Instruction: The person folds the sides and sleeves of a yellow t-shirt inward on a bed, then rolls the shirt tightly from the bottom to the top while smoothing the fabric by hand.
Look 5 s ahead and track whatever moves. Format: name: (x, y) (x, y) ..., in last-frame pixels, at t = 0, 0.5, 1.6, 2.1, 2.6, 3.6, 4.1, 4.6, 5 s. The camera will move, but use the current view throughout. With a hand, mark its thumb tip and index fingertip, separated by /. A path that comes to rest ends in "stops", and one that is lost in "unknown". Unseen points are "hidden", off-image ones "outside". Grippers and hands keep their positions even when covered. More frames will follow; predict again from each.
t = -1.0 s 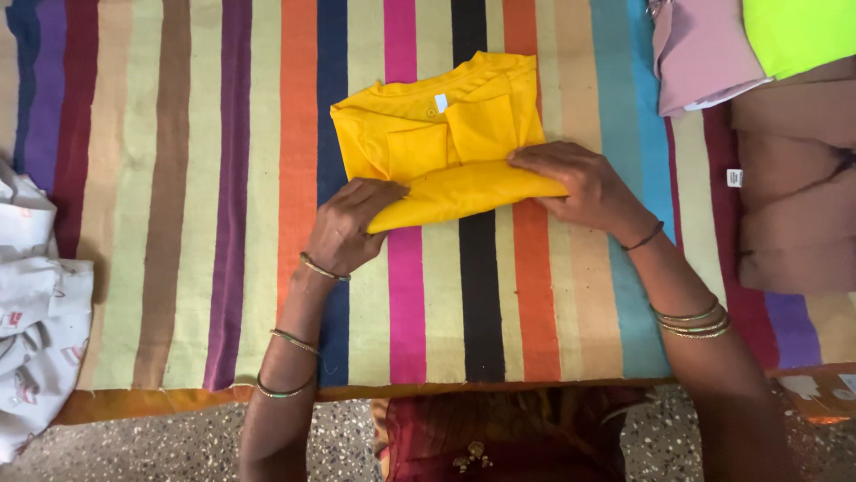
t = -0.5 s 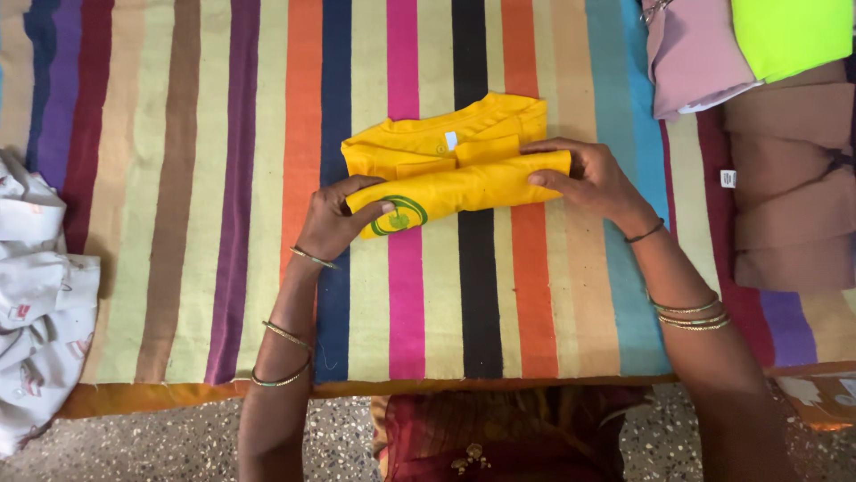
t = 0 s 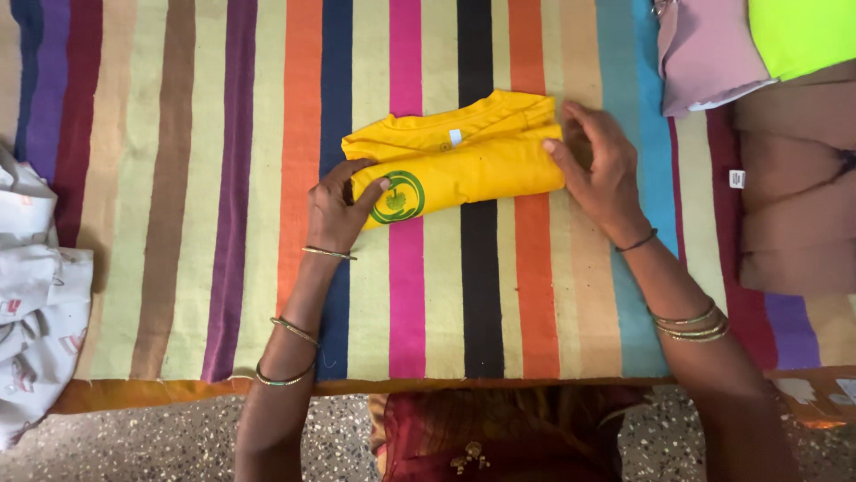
yellow t-shirt: (452, 161) (453, 160) (456, 160) (454, 157) (458, 158) (458, 180) (454, 169) stops
left hand: (385, 184)/(370, 164) (490, 224)/(477, 155) (449, 215)/(399, 125) (423, 209)/(432, 143) (421, 206)/(439, 153) (400, 204)/(396, 167) (380, 161)/(375, 152) (422, 166)/(410, 124) (457, 190)/(453, 140)
right hand: (544, 142)/(561, 104) (487, 207)/(491, 144) (551, 168)/(555, 123) (541, 176)/(522, 133) (538, 183)/(526, 134) (535, 180)/(539, 147) (537, 161)/(542, 141) (535, 159)/(541, 148) (545, 146)/(551, 134)

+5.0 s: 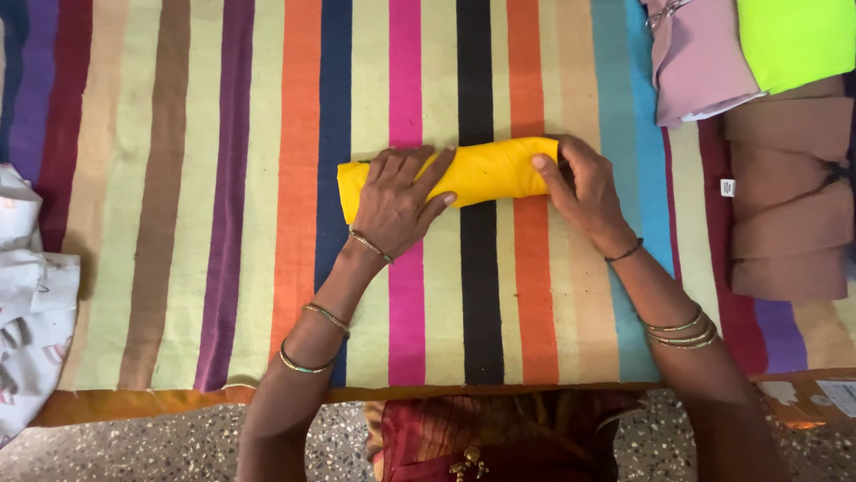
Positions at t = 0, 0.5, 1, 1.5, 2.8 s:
left hand: (452, 196)/(449, 148) (456, 201)/(453, 153) (393, 156)/(389, 129) (429, 168)/(416, 121) (403, 161)/(378, 152)
right hand: (535, 156)/(540, 146) (480, 198)/(489, 141) (483, 202)/(491, 143) (483, 200)/(491, 143) (466, 165)/(480, 146)

